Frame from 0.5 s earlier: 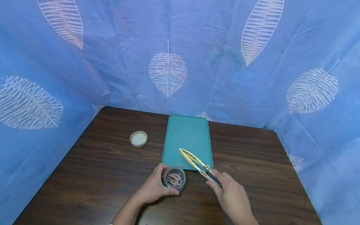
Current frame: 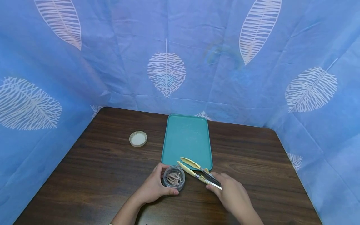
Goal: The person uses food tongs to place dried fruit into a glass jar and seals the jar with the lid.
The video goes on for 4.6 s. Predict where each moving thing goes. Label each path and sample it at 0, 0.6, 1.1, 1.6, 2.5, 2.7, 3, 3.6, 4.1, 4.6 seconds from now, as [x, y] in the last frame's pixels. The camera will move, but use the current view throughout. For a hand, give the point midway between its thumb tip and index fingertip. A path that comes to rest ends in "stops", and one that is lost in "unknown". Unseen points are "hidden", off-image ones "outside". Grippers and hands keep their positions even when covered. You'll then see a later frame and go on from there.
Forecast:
yellow-tipped metal tongs: [205, 176] [205, 171] [204, 173] [204, 172] [205, 170] [206, 170] [207, 168] [208, 177] [211, 181] [222, 163]
right hand: [212, 180] [213, 175] [214, 176] [214, 176] [214, 175] [215, 174] [216, 174] [215, 184] [214, 187] [227, 169]

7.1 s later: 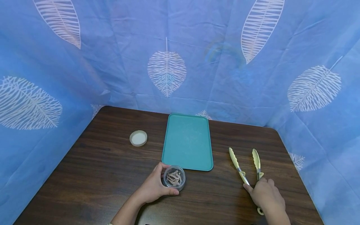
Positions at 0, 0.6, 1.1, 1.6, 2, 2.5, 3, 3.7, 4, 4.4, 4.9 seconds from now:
left hand: [179, 179] [179, 179] [179, 179] [179, 179] [180, 180] [180, 180] [168, 178] [144, 150] [140, 142] [142, 138] [143, 138]
right hand: [258, 187] [230, 169] [195, 175] [181, 177] stops

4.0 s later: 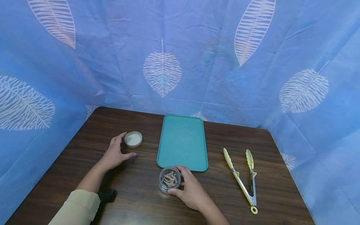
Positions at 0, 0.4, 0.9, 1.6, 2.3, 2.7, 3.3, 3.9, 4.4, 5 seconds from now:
round cream jar lid: [133, 139] [133, 140] [134, 139] [133, 139] [138, 149] [146, 161] [149, 171] [149, 173] [150, 173] [160, 175]
left hand: [135, 143] [137, 139] [138, 139] [137, 139] [142, 148] [150, 159] [153, 169] [155, 172] [157, 172] [166, 172]

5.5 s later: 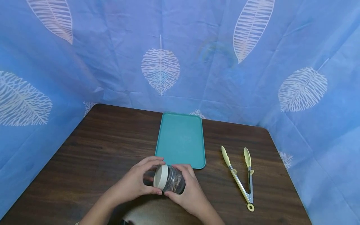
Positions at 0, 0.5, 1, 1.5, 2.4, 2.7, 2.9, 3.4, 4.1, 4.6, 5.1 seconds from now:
clear jar of dried fruit: [173, 179] [174, 181] [174, 181] [175, 180] [177, 180] [179, 180] stops
round cream jar lid: [161, 177] [161, 179] [162, 178] [162, 178] [164, 177] [166, 179] [167, 179] [167, 178] [170, 180] [169, 176] [168, 179]
left hand: [169, 177] [169, 179] [168, 182] [168, 182] [171, 172] [173, 178] [173, 182] [174, 178] [173, 183] [171, 171] [175, 180]
right hand: [172, 179] [171, 180] [171, 179] [174, 177] [173, 179] [175, 178] [176, 178] [176, 179] [179, 177] [180, 176] [177, 179]

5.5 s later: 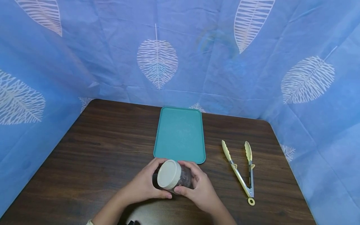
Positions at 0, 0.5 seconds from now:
round cream jar lid: [169, 174] [178, 175]

